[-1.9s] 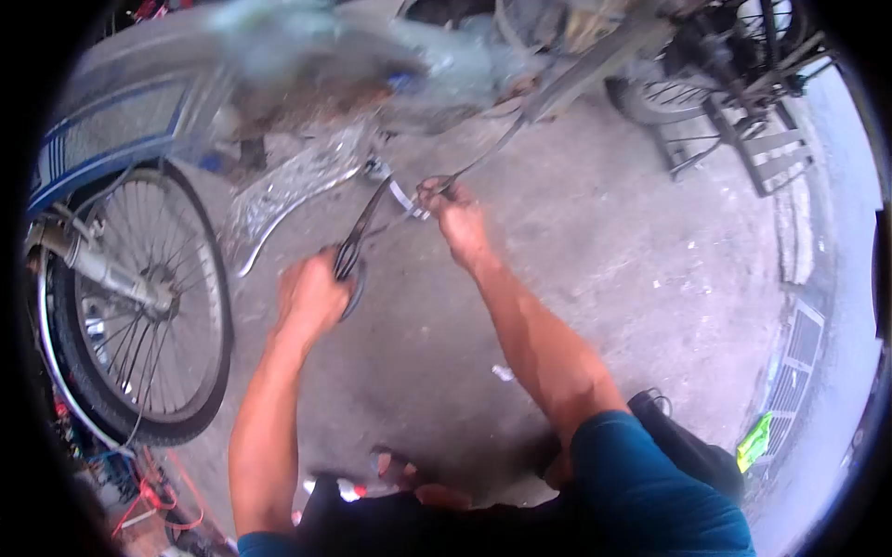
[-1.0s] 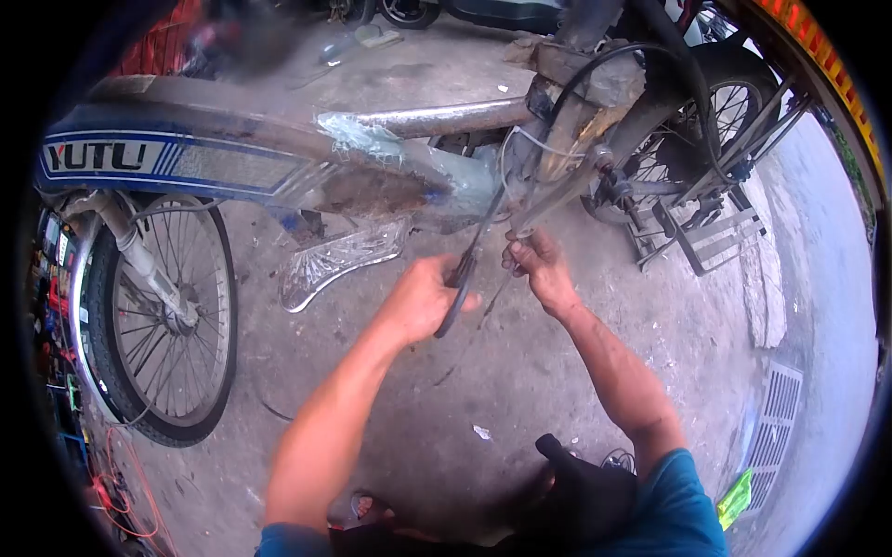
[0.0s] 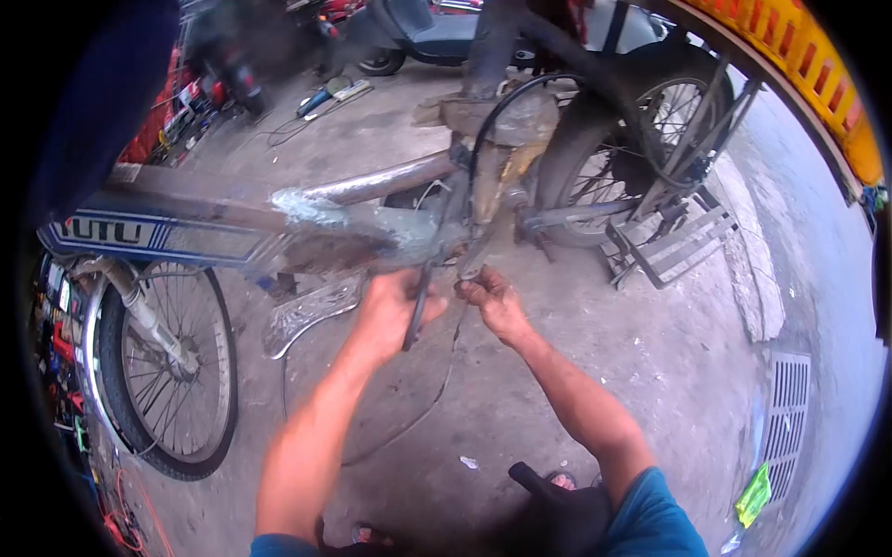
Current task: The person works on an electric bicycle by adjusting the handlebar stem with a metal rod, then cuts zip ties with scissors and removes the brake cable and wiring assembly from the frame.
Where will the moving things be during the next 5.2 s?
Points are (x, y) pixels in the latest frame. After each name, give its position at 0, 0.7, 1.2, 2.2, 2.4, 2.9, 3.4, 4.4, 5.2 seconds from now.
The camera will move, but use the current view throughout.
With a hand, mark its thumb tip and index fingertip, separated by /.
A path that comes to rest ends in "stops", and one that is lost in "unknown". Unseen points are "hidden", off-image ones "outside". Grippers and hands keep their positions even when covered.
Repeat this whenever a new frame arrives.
black-handled scissors: (426, 276) (418, 331) (412, 343) (414, 286) (398, 281) (468, 344) (499, 319) (498, 372) (481, 105)
black brake cable with lever: (446, 383) (449, 392) (428, 399) (447, 393) (464, 399) (510, 400) (532, 391) (562, 417) (491, 471)
left hand: (442, 306)/(429, 302) (416, 370)/(404, 352) (413, 375)/(407, 360) (383, 300)/(375, 299) (370, 306)/(364, 298) (494, 372)/(476, 356) (528, 317)/(514, 312) (483, 404)/(484, 374) (430, 121)/(426, 106)
right hand: (465, 287)/(465, 277) (476, 270)/(475, 253) (470, 270)/(468, 252) (480, 259)/(472, 254) (482, 261)/(477, 261) (483, 266)/(480, 266) (495, 265)/(492, 264) (554, 292)/(544, 292) (576, 224)/(568, 220)

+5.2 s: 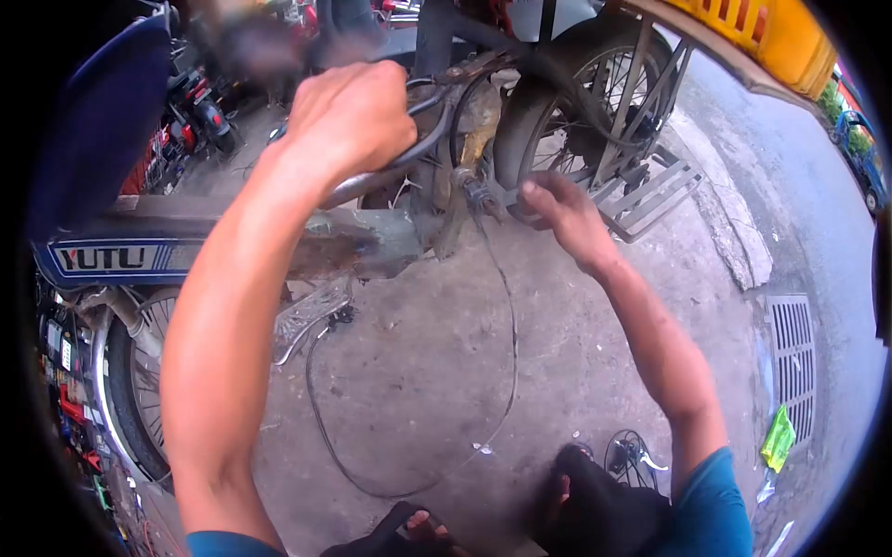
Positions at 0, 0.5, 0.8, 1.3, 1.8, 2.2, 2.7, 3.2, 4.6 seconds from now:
black-handled scissors: (425, 97) (472, 77) (488, 74) (509, 69) (436, 172) (396, 301) (241, 404) hidden hidden
black brake cable with lever: (495, 432) (490, 434) (515, 423) (520, 423) (512, 424) (546, 445) (561, 423) stops
left hand: (385, 116)/(382, 107) (431, 70)/(428, 66) (465, 52)/(456, 56) (475, 64)/(472, 59) (451, 211)/(432, 177) (419, 328)/(405, 304) (444, 344)/(408, 287) (448, 345)/(419, 303) (416, 352)/(392, 316)
right hand: (527, 185)/(524, 188) (491, 98)/(486, 111) (503, 74)/(494, 76) (495, 81)/(488, 76) (610, 90)/(580, 89) (690, 245)/(669, 248) unknown

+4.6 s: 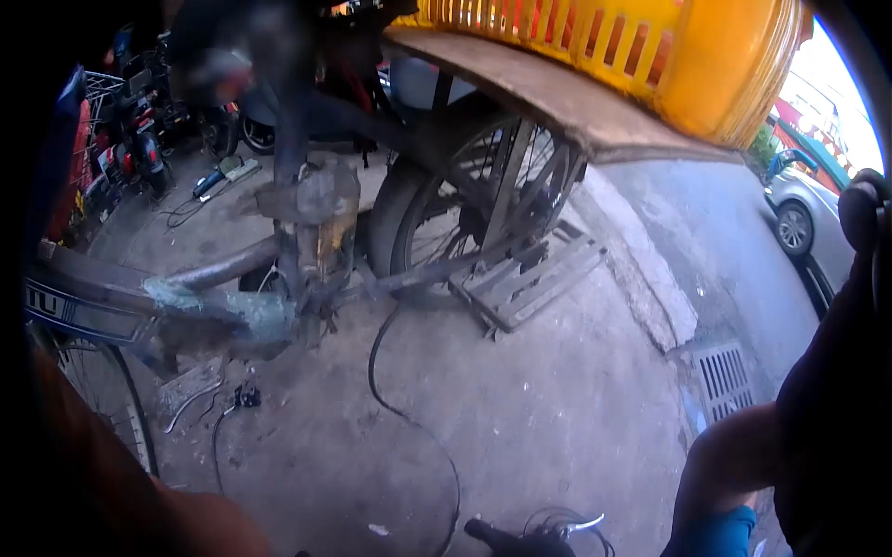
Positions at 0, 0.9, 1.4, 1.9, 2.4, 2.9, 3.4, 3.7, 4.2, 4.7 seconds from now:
black-handled scissors: hidden (334, 453) (307, 494) (306, 482) (340, 466) (338, 490) (338, 487) (340, 492) (336, 485) (351, 479)
left hand: (244, 452)/(221, 416) (324, 476)/(323, 457) (301, 513)/(293, 501) (320, 501)/(304, 486) (371, 485)/(344, 470) (381, 503)/(354, 490) (383, 500)/(357, 484) (384, 502)/(358, 483) (367, 501)/(347, 481) (346, 490)/(341, 470)

